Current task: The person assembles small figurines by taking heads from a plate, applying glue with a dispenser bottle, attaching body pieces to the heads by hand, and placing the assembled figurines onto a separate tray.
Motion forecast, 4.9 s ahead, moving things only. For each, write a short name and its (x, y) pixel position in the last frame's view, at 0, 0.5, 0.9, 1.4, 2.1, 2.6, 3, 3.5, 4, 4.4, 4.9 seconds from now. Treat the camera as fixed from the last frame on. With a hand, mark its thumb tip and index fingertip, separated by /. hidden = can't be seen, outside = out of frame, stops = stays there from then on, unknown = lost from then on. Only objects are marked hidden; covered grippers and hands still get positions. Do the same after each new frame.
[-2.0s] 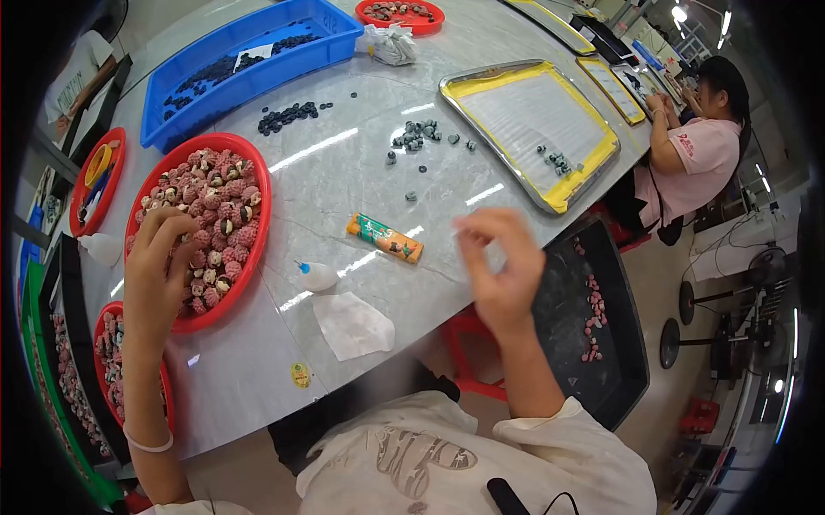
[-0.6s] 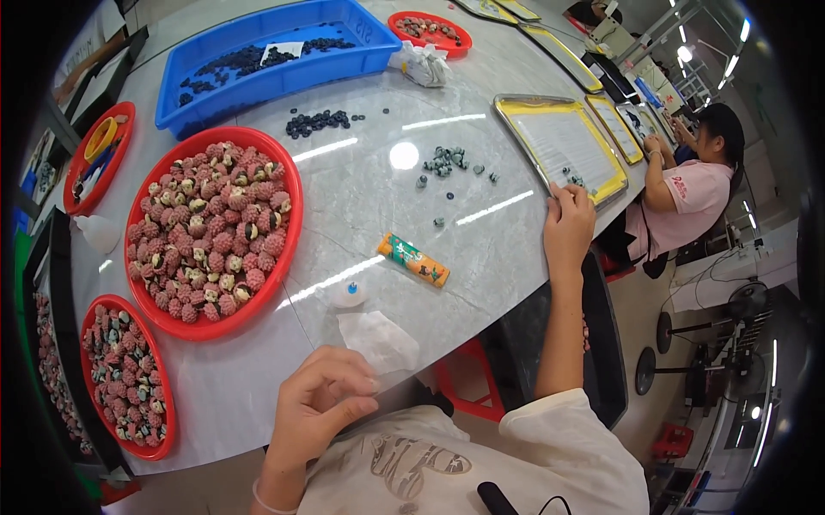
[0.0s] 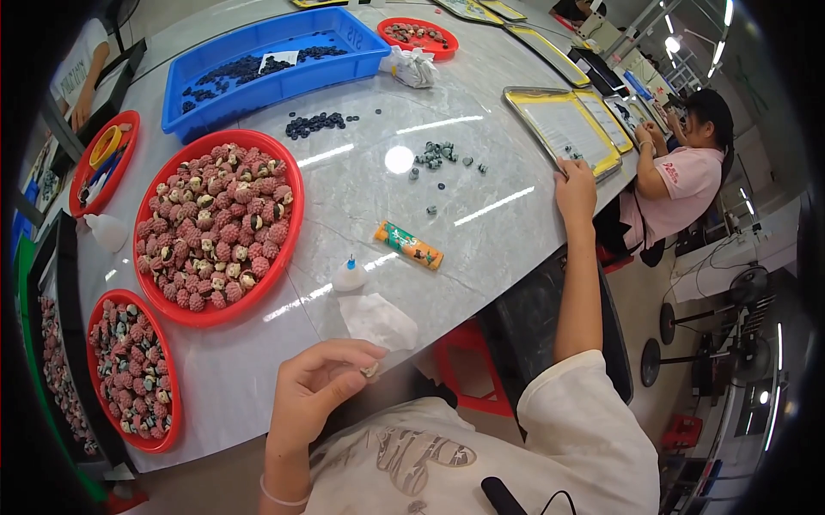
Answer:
glue bottle with blue needle tip: (348, 277) (348, 277) (345, 276) (413, 275) (379, 311) (373, 265) (340, 261) stops
metal tray with yellow-edged liner: (563, 131) (535, 136) stops
pink and cream figurine head: (370, 370) (352, 360) (345, 357) (323, 337) (326, 337) (331, 340) (343, 359) (338, 355) (333, 342) (336, 348) (340, 341)
small blue-grey figurine body: hidden hidden hidden hidden hidden hidden hidden (429, 210) (370, 324) (357, 342) (354, 338)
left hand: (369, 375)/(365, 363) (346, 362)/(344, 347) (339, 359)/(340, 342) (310, 340)/(325, 316) (311, 337)/(330, 313) (317, 339)/(335, 326) (335, 359)/(345, 342) (332, 359)/(340, 337) (320, 344)/(329, 322) (323, 351)/(334, 328) (346, 348)/(337, 326)
right hand: (563, 174)/(563, 161) (403, 265)/(404, 207) (365, 288)/(352, 258) (438, 275)/(423, 232) (435, 326)/(412, 275) (407, 274)/(419, 236) (410, 206)/(406, 181) (434, 218)/(428, 193) (378, 333)/(374, 301) (364, 350)/(367, 330) (363, 347)/(367, 336)

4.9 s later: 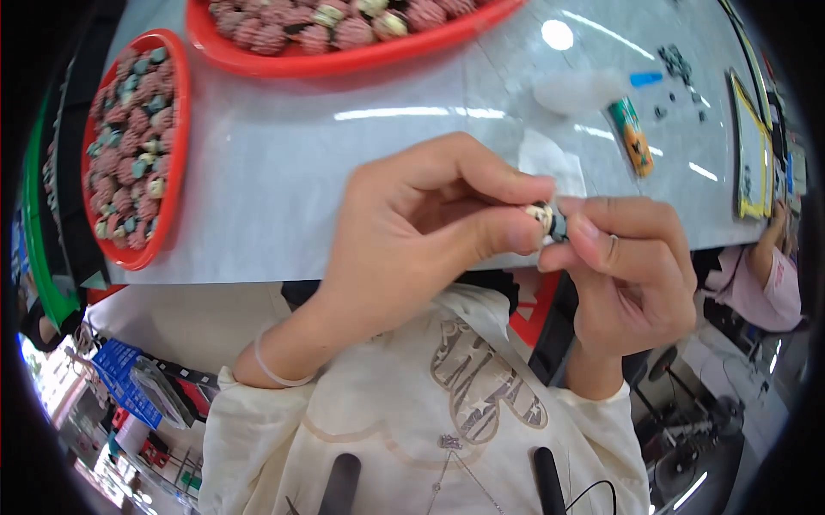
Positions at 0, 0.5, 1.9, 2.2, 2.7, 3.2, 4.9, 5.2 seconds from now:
glue bottle with blue needle tip: (581, 90) (581, 90) (671, 216) (657, 192) (658, 220) (659, 240) (566, 128) (566, 128)
pink and cream figurine head: hidden hidden (486, 179) (495, 186) (489, 186) (483, 187) (501, 200) (501, 206)
left hand: (551, 240)/(538, 190) (143, 133)/(140, 106) (482, 195)/(492, 136) (491, 194)/(499, 139) (472, 184)/(500, 141) (468, 186)/(490, 140) (506, 218)/(487, 151) (501, 233)/(481, 161)
right hand: (561, 247)/(586, 238) (656, 269)/(655, 203) (702, 265)/(686, 150) (706, 236)/(674, 145) (699, 272)/(686, 179) (687, 295)/(704, 211) (539, 250)/(578, 201) (540, 253)/(574, 216)

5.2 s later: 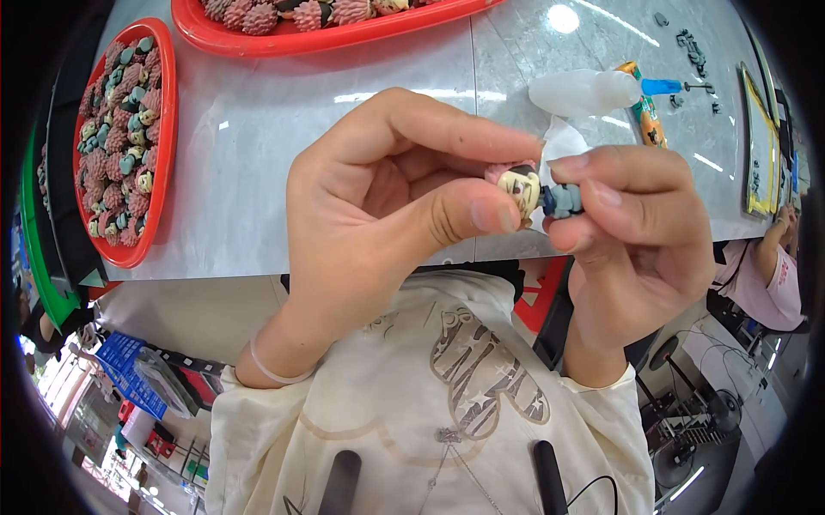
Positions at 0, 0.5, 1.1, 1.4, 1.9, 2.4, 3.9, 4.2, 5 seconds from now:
small red plate with gold print: (124, 143) (124, 143) (124, 143) (124, 143) (118, 150) (94, 202) (103, 203) (141, 175) (146, 175)
pink and cream figurine head: (518, 188) (522, 196) (516, 182) (163, 71) hidden hidden hidden hidden hidden
small blue-grey figurine body: (562, 201) (562, 214) (545, 196) (191, 58) hidden hidden hidden hidden hidden
left hand: (521, 221)/(492, 136) (517, 253)/(499, 156) (527, 234)/(508, 156) (193, 92)/(179, 36) (87, 237)/(101, 242) (78, 278)/(85, 268) (66, 306)/(77, 293) (91, 291)/(95, 268) (204, 276)/(158, 230)
right hand: (561, 244)/(600, 202) (538, 247)/(588, 228) (534, 220)/(579, 215) (618, 311)/(634, 208) (626, 195)/(618, 178) (645, 193)/(639, 174) (647, 201)/(639, 187) (631, 202)/(623, 191) (603, 197)/(600, 184)

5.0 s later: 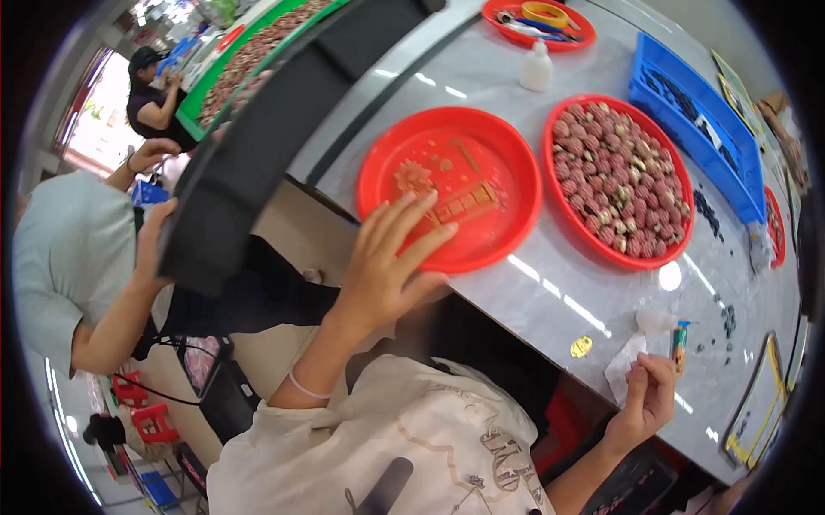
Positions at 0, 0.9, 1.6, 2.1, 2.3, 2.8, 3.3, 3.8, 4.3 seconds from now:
glue bottle with blue needle tip: (655, 321) (655, 321) (655, 321) (677, 334) (684, 343) (685, 346) (676, 355) (687, 369) (652, 312)
small red plate with gold print: (449, 189) (456, 139) stops
pink and cream figurine head: hidden hidden (631, 223) (621, 303) (625, 311) (624, 311) (622, 312) (622, 313) (606, 324)
left hand: (448, 275)/(449, 227) (613, 195)/(615, 180) (628, 220)/(634, 210) (618, 309)/(619, 296) (625, 321)/(624, 301) (624, 310)/(622, 301) (622, 303)/(623, 307) (621, 305)/(622, 309) (618, 312)/(611, 312)
right hand: (642, 369)/(644, 361) (660, 383)/(660, 377) (679, 345)/(686, 333) (675, 349)/(689, 325) (681, 368)/(699, 332) (710, 373)/(700, 336) (698, 384)/(706, 343) (694, 390)/(704, 356) (647, 328)/(668, 307)

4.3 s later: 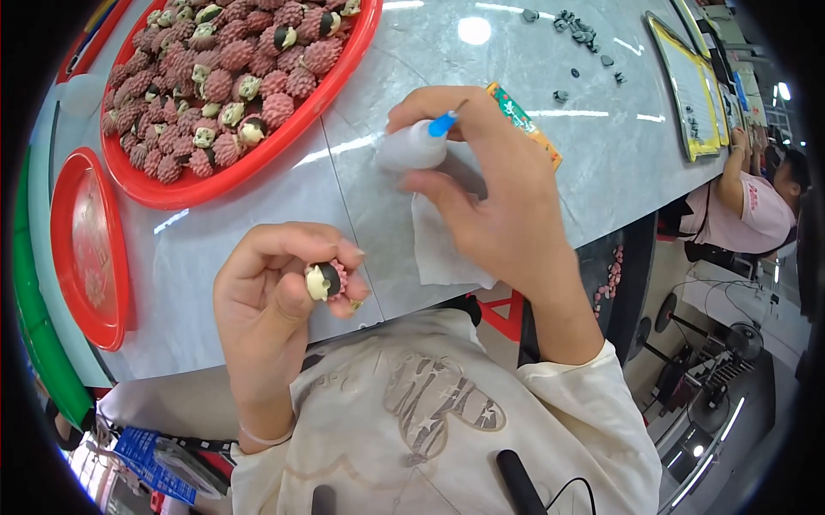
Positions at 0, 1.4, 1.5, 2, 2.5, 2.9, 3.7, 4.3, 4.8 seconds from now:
glue bottle with blue needle tip: (414, 147) (371, 195) (371, 195) (371, 195) (371, 195) (371, 195) (463, 220) (475, 264) (487, 307)
pink and cream figurine head: (325, 279) (410, 247) (402, 246) (418, 265) (364, 278) (63, 244) stops
pink and cream figurine head: hidden hidden hidden hidden hidden hidden (304, 282) (320, 273) (326, 279)
small blue-grey figurine body: hidden (558, 214) (512, 217) (484, 250) (420, 264) (62, 232) stops
left hand: (289, 291)/(320, 249) (316, 318)/(337, 238) (310, 324)/(329, 239) (331, 337)/(329, 271) (299, 370)/(287, 274) (201, 95)/(196, 66) (280, 296)/(314, 220) (291, 282)/(344, 214) (298, 285)/(354, 224)
right hand: (434, 167)/(434, 115) (496, 302)/(492, 242) (435, 311)/(442, 249) (383, 311)/(399, 297) (364, 348)/(356, 312) (548, 238)/(521, 184) (501, 251)/(500, 136) (571, 316)/(556, 170) (541, 348)/(577, 245)

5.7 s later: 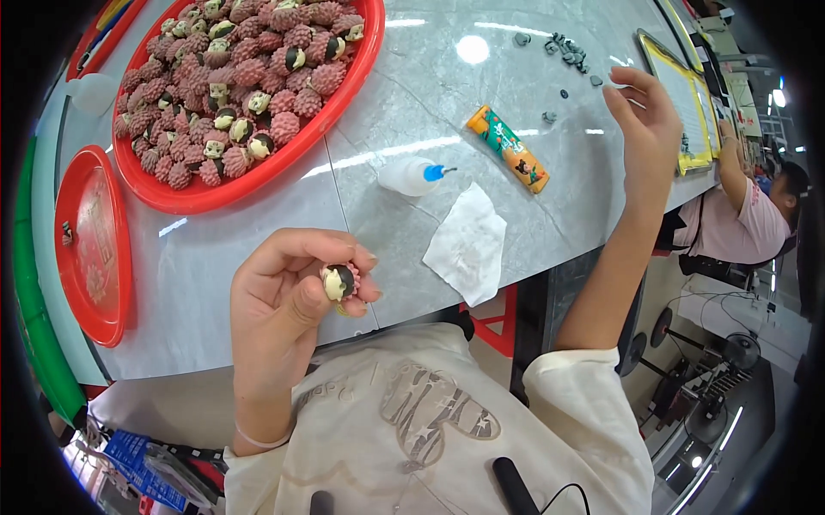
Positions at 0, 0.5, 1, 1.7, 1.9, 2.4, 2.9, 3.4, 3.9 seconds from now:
glue bottle with blue needle tip: (410, 176) (410, 176) (410, 176) (410, 176) (410, 176) (410, 176) (410, 176) (438, 174) (506, 222)
pink and cream figurine head: (339, 282) (354, 274) (393, 251) (401, 268) (400, 270) (165, 210) (78, 184) stops
pink and cream figurine head: hidden hidden hidden hidden hidden hidden hidden (288, 240) (334, 267)
small blue-grey figurine body: hidden (612, 136) (545, 223) (480, 250) (477, 254) (241, 216) (75, 195) stops
left hand: (320, 284)/(340, 252) (319, 286)/(348, 244) (331, 297)/(354, 226) (336, 316)/(347, 252) (336, 314)/(346, 257) (73, 241)/(70, 222) (180, 89)/(176, 72) (258, 238)/(293, 196) (308, 281)/(339, 227)
right hand: (607, 91)/(611, 75) (624, 142)/(610, 113) (496, 281)/(467, 235) (388, 315)/(403, 282) (377, 309)/(391, 286) (540, 318)/(520, 221) (553, 201)/(544, 178) (471, 170)/(461, 117) (578, 229)/(526, 157)

